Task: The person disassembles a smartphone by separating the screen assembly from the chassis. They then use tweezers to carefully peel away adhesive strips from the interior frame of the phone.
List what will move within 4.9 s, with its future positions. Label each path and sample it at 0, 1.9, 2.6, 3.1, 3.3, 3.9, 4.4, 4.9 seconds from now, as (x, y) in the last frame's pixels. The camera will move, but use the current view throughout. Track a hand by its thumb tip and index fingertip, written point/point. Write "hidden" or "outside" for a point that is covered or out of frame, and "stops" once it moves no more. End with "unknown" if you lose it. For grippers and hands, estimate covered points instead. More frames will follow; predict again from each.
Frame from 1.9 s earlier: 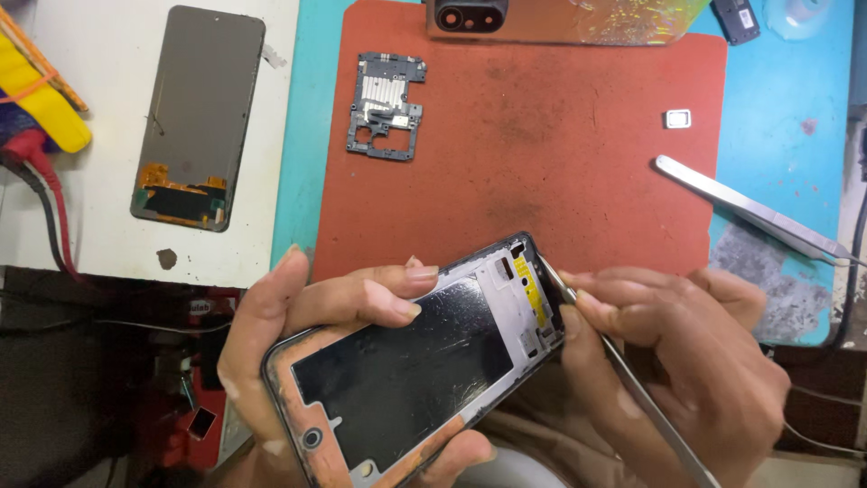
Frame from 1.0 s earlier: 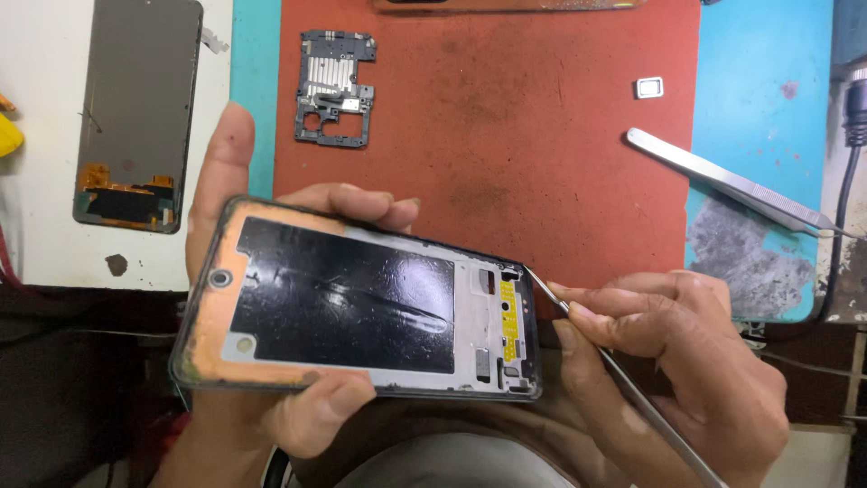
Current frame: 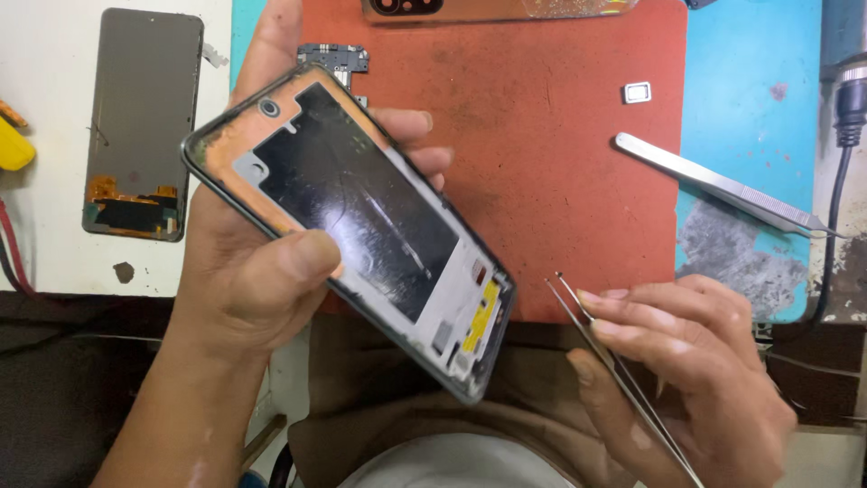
smartphone chassis with copper and black interior: (363, 228) (360, 316) (389, 395) (404, 256) (414, 229) (413, 213) stops
straight metal tweezers: (626, 386) hidden (659, 422) (626, 410) (606, 409) (591, 401) (604, 401) (581, 399)
left hand: (331, 250)/(304, 34) (307, 375)/(313, 123) outside/(294, 307) (373, 261)/(348, 86) (370, 200)/(374, 63) (355, 179)/(386, 121) (363, 187)/(393, 129) (365, 189)/(395, 131)
right hand: (564, 345)/(599, 328) outside (626, 402)/(656, 381) (581, 382)/(605, 364) (565, 387)/(588, 367) (556, 378)/(567, 359) (567, 389)/(574, 359) (551, 381)/(561, 365)

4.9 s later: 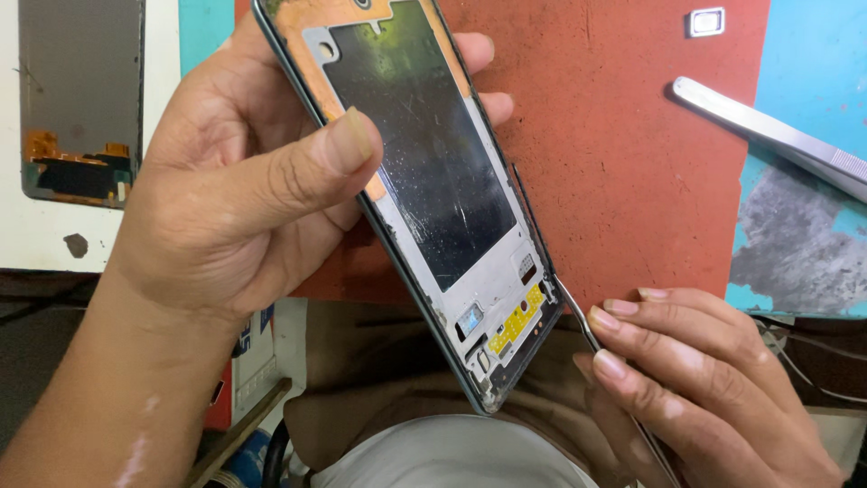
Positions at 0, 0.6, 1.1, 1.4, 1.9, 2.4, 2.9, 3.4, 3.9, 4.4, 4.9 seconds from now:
straight metal tweezers: (623, 400) (630, 400) (622, 402) (623, 404) (667, 381) (641, 396) (642, 400) (636, 394) (720, 366) (643, 394) (638, 390)
thin black adhesive strip: (532, 220) (555, 223) (535, 223) (533, 224) (548, 235) (550, 230) (551, 228) (547, 225) (557, 232) (551, 230) (561, 226)
left hand: (349, 131)/(395, 50) (350, 135)/(390, 53) (351, 134)/(389, 57) (351, 139)/(389, 55) (353, 153)/(390, 57) (357, 147)/(396, 56) (360, 152)/(395, 51) (359, 141)/(395, 49) (369, 151)/(399, 51) (371, 144)/(403, 51) (366, 156)/(401, 58)
right hand: (585, 374)/(601, 359) (585, 377)/(615, 361) (579, 372)/(600, 357) (577, 374)/(601, 357) (614, 355)/(657, 338) (589, 376)/(630, 358) (586, 380)/(630, 359) (585, 375)/(614, 348) (639, 335)/(713, 335) (579, 367)/(626, 348) (588, 375)/(619, 350)

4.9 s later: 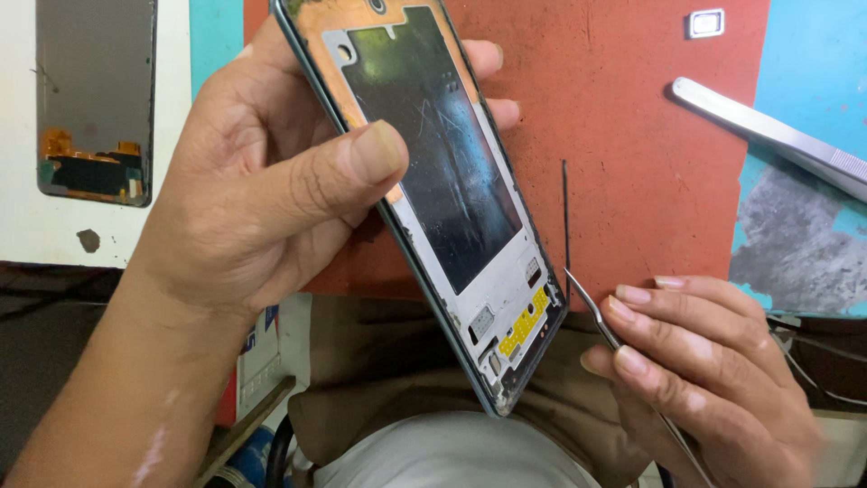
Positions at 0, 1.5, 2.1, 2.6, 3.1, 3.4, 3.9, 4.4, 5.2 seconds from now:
smartphone chassis with copper and black interior: (431, 179) (424, 430) (617, 487) outside (228, 487) (371, 359) (381, 325) (401, 293) (413, 288)
straight metal tweezers: (642, 386) (694, 408) outside outside outside (738, 410) (666, 276) (670, 290) outside
thin black adhesive strip: (566, 224) hidden hidden hidden (378, 343) (473, 240) (500, 224) (526, 220) (515, 214)
left hand: (378, 154)/(412, 55) outside/(552, 271) outside/(604, 381) outside outside/(48, 298) (381, 478)/(258, 272) (381, 438)/(286, 230) (386, 415)/(291, 156) (381, 400)/(296, 146)
right hand: (592, 371)/(624, 347) (639, 349)/(680, 361) (806, 464)/(838, 477) outside outside (659, 345)/(666, 324) (567, 233)/(582, 198) (587, 248)/(590, 212) (733, 303)/(754, 274)

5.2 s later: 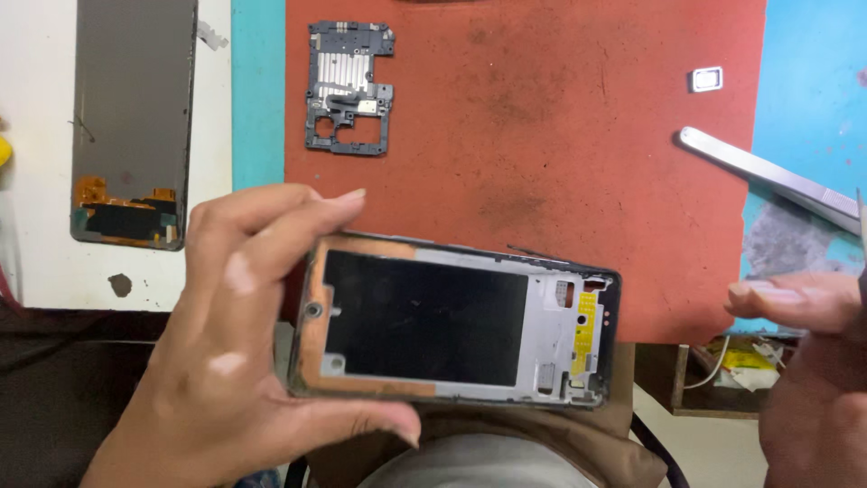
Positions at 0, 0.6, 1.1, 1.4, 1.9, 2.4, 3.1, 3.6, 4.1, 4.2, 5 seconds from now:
smartphone chassis with copper and black interior: (451, 325) (505, 400) (502, 409) (512, 409) (512, 407) (461, 316) (469, 244) (469, 239) (474, 249) (475, 239) (458, 257)
straight metal tweezers: (862, 258) (707, 419) (702, 412) (706, 410) (688, 412) (742, 431) (677, 411) (668, 404) (665, 409) (661, 394) (642, 381)
thin black adhesive strip: (542, 255) hidden hidden hidden hidden (590, 276) (601, 257) (601, 257) (594, 263) (602, 252) (581, 260)
left hand: (423, 432)/(345, 203) (399, 424)/(360, 316) (331, 402)/(384, 357) (376, 444)/(370, 343) (373, 442)/(371, 351) (402, 346)/(329, 125) (381, 205)/(388, 45) (387, 200)/(401, 53) (407, 176)/(417, 26) (402, 175)/(414, 23) (393, 195)/(404, 43)
right hand: (737, 322)/(753, 293) (678, 408)/(724, 387) (665, 391)/(729, 379) (663, 395)/(720, 372) (669, 402)/(727, 393) (714, 422)/(753, 396) (639, 381)/(673, 379) (628, 369)/(674, 388) (617, 353)/(667, 383) (618, 346)/(668, 378) (607, 349)/(656, 370)

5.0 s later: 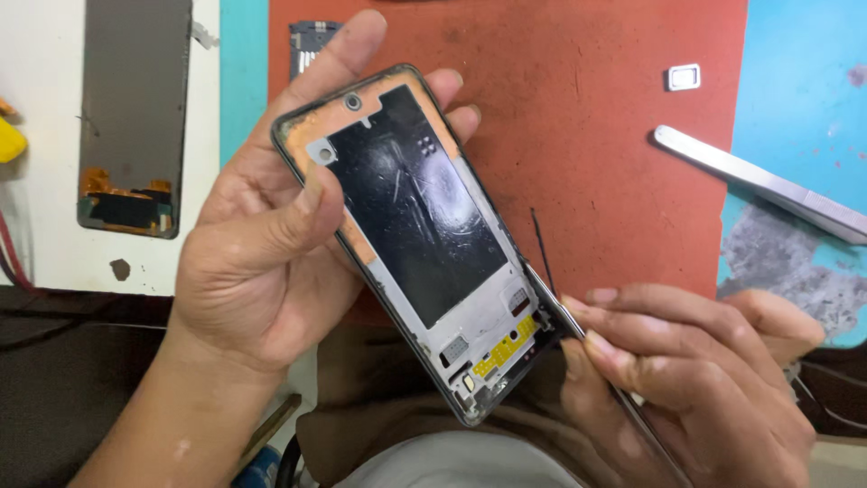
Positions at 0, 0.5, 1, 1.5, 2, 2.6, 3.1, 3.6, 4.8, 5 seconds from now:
smartphone chassis with copper and black interior: (420, 241) (435, 242) (425, 242) (430, 235) (429, 243) (428, 244) (428, 247) (433, 260) stops
straight metal tweezers: (610, 380) (621, 384) (612, 370) (617, 371) (607, 387) (633, 381) (630, 380) (630, 401) (646, 396) (644, 411)
thin black adhesive strip: (542, 251) (557, 256) (540, 242) (552, 245) (553, 258) (553, 256) (551, 255) (555, 272) (552, 262) (559, 275)
left hand: (343, 173)/(380, 28) (345, 186)/(385, 38) (354, 187)/(391, 42) (340, 180)/(384, 29) (340, 185)/(381, 35) (344, 193)/(384, 41) (349, 203)/(392, 45) (346, 194)/(392, 28) (350, 199)/(390, 35) (341, 200)/(380, 48)
right hand: (578, 346)/(622, 369) (559, 330)/(608, 348) (558, 324)/(605, 336) (561, 332)/(603, 349) (560, 357)/(584, 355) (593, 351)/(630, 362) (585, 340)/(617, 344) (575, 351)/(611, 356) (582, 337)/(626, 347) (591, 352)/(626, 360)

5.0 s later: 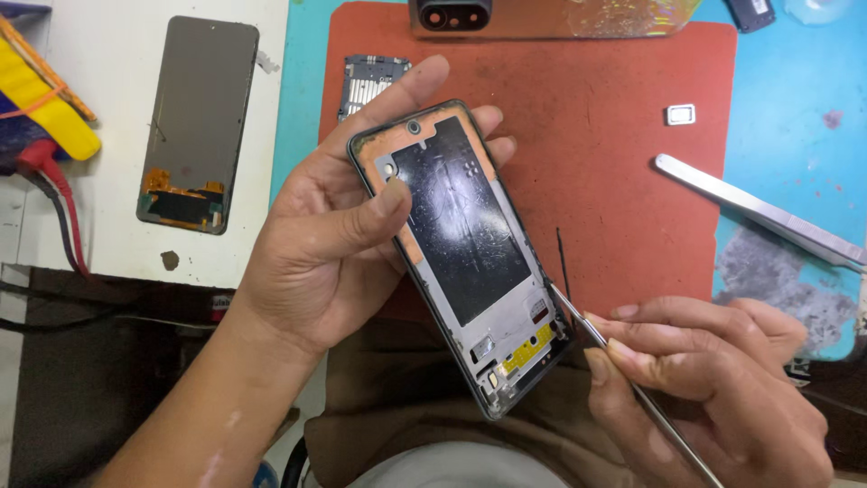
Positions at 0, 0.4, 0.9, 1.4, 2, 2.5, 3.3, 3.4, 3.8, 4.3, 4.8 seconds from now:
smartphone chassis with copper and black interior: (461, 252) (456, 253) (453, 256) (454, 260) (454, 258) (456, 266) (462, 263) (452, 258) (463, 278) (377, 333) outside
straight metal tweezers: (637, 390) (633, 386) (637, 380) (646, 383) (645, 382) (635, 393) (643, 388) (642, 377) (734, 458) outside outside
thin black adhesive strip: (564, 264) (557, 265) (555, 258) (558, 264) (550, 256) (552, 269) (555, 261) (545, 248) hidden hidden hidden
left hand: (399, 196)/(425, 88) (399, 195)/(426, 78) (404, 197)/(431, 77) (396, 209)/(421, 91) (398, 204)/(423, 88) (403, 208)/(433, 79) (403, 209)/(435, 73) (403, 210)/(435, 73) (395, 236)/(420, 70) (369, 302)/(442, 229) outside
right hand: (591, 342)/(620, 346) (581, 339)/(610, 333) (588, 329)/(619, 330) (598, 327)/(626, 335) (592, 325)/(623, 338) (582, 330)/(608, 334) (567, 306)/(599, 309) (581, 308)/(612, 310) (675, 411)/(723, 399) outside outside

